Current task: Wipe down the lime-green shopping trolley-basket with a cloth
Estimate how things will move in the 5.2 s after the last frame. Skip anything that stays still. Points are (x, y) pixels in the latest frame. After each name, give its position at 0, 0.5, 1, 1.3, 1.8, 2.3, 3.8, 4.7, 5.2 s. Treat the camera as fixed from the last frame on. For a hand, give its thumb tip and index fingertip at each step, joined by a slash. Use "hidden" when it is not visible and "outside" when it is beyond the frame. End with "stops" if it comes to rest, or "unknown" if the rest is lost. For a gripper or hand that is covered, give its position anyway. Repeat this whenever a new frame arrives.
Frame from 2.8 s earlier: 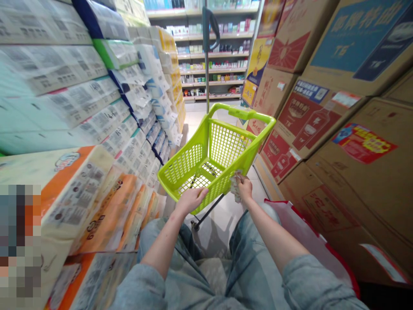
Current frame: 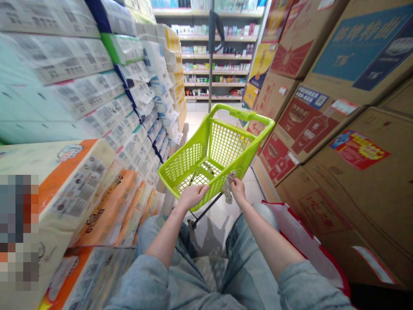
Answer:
grey patterned cloth: (228, 188) (228, 179) (230, 200) (230, 200) (224, 193) (221, 193) (219, 195) (218, 194) (221, 202)
right hand: (231, 180)/(228, 177) (227, 180)/(225, 178) (232, 192)/(231, 190) (234, 189)/(232, 189) (227, 187)/(223, 185) (225, 186)/(222, 183) (224, 187)/(219, 184) (221, 189)/(221, 182) (225, 192)/(221, 189)

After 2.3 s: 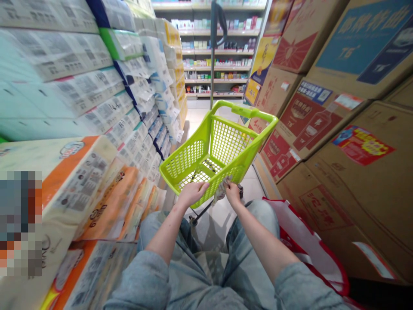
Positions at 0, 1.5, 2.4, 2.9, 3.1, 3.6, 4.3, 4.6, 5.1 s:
grey patterned cloth: (221, 189) (220, 191) (219, 191) (222, 199) (221, 198) (220, 197) (220, 200) (224, 209) (222, 205)
right hand: (225, 183)/(222, 180) (224, 184)/(220, 181) (221, 186)/(222, 179) (226, 189)/(222, 186) (223, 187)/(220, 185) (223, 185)/(218, 186) (222, 189)/(217, 189) (226, 197)/(222, 196) (221, 197)/(216, 197)

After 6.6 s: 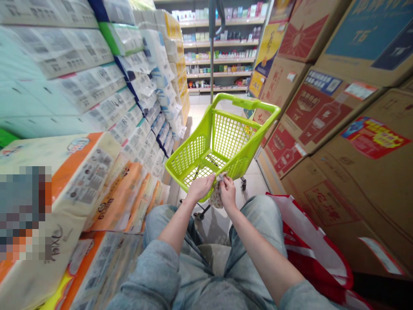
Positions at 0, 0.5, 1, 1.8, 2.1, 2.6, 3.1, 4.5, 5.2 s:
grey patterned cloth: (217, 192) (216, 195) (216, 193) (213, 195) (213, 200) (210, 200) (210, 200) (204, 200) (202, 193)
left hand: (214, 175)/(213, 181) (210, 174)/(209, 184) (211, 175)/(210, 182) (210, 175)/(208, 183) (212, 178)/(209, 185) (212, 178)/(209, 186) (212, 178)/(207, 186) (210, 176)/(205, 185) (205, 174)/(201, 186)
right hand: (222, 181)/(218, 176) (224, 187)/(220, 182) (220, 184)/(216, 184) (216, 185)/(213, 184) (217, 189)/(213, 187) (213, 189)/(209, 190) (215, 192)/(212, 186) (206, 189)/(201, 187) (204, 191)/(198, 186)

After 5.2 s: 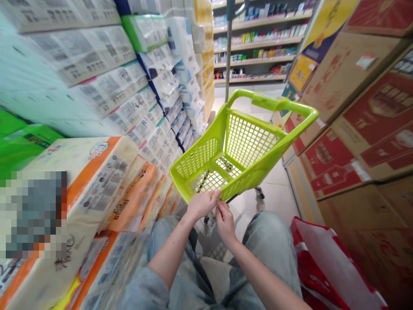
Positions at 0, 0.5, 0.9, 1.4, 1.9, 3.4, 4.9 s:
lime-green shopping trolley: (235, 154) (226, 158) (218, 157) (204, 173) (209, 176) (212, 175) (213, 175)
grey patterned cloth: (215, 211) (206, 226) (197, 237) (191, 246) (196, 260) (199, 222) (212, 212)
left hand: (220, 191)/(215, 201) (212, 201)/(209, 208) (203, 205)/(202, 215) (179, 214)/(188, 212) (182, 225)/(183, 230) (178, 222)/(178, 230) (177, 226)/(178, 234)
right hand: (217, 208)/(211, 202) (210, 218)/(204, 211) (203, 223)/(196, 216) (198, 234)/(192, 228) (199, 241)/(190, 238) (199, 231)/(190, 226) (211, 210)/(201, 211)

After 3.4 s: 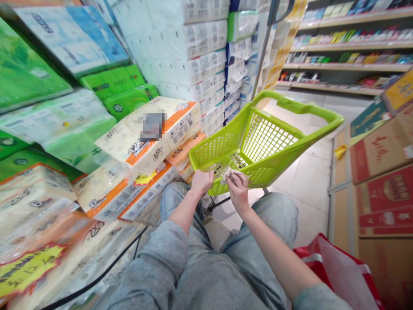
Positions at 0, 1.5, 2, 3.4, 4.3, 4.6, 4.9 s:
grey patterned cloth: (231, 176) (243, 174) (230, 183) (251, 170) (219, 195) (211, 202) (210, 201)
left hand: (213, 172)/(209, 180) (212, 174)/(208, 182) (212, 175)/(209, 181) (220, 178)/(220, 182) (221, 176)/(217, 181) stops
right hand: (229, 181)/(223, 176) (243, 172)/(234, 170) (217, 186)/(210, 185) (244, 175)/(240, 167) unknown

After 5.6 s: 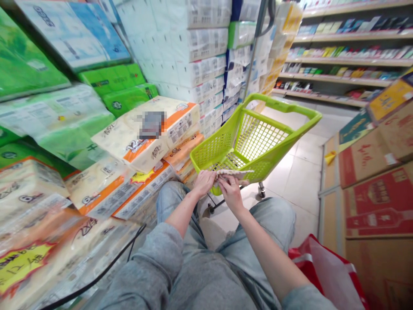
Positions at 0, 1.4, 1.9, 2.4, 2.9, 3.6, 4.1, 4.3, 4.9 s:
grey patterned cloth: (235, 177) (243, 169) (246, 162) (268, 163) (261, 169) (258, 185) (264, 183) (259, 173) (245, 186)
left hand: (215, 173)/(218, 178) (212, 176)/(213, 177) (220, 178)/(216, 176) (231, 176)/(227, 175) (228, 176)/(224, 174) (233, 176)/(228, 175) (235, 176)/(229, 174) (230, 176)/(225, 174) (228, 177)/(223, 175)
right hand: (224, 183)/(219, 177) (231, 171)/(229, 175) (235, 165)/(234, 170) (261, 163)/(258, 169) (253, 171)/(248, 172) (255, 183)/(251, 179) (259, 174)/(256, 175) (250, 180)/(244, 179) (246, 184)/(244, 182)

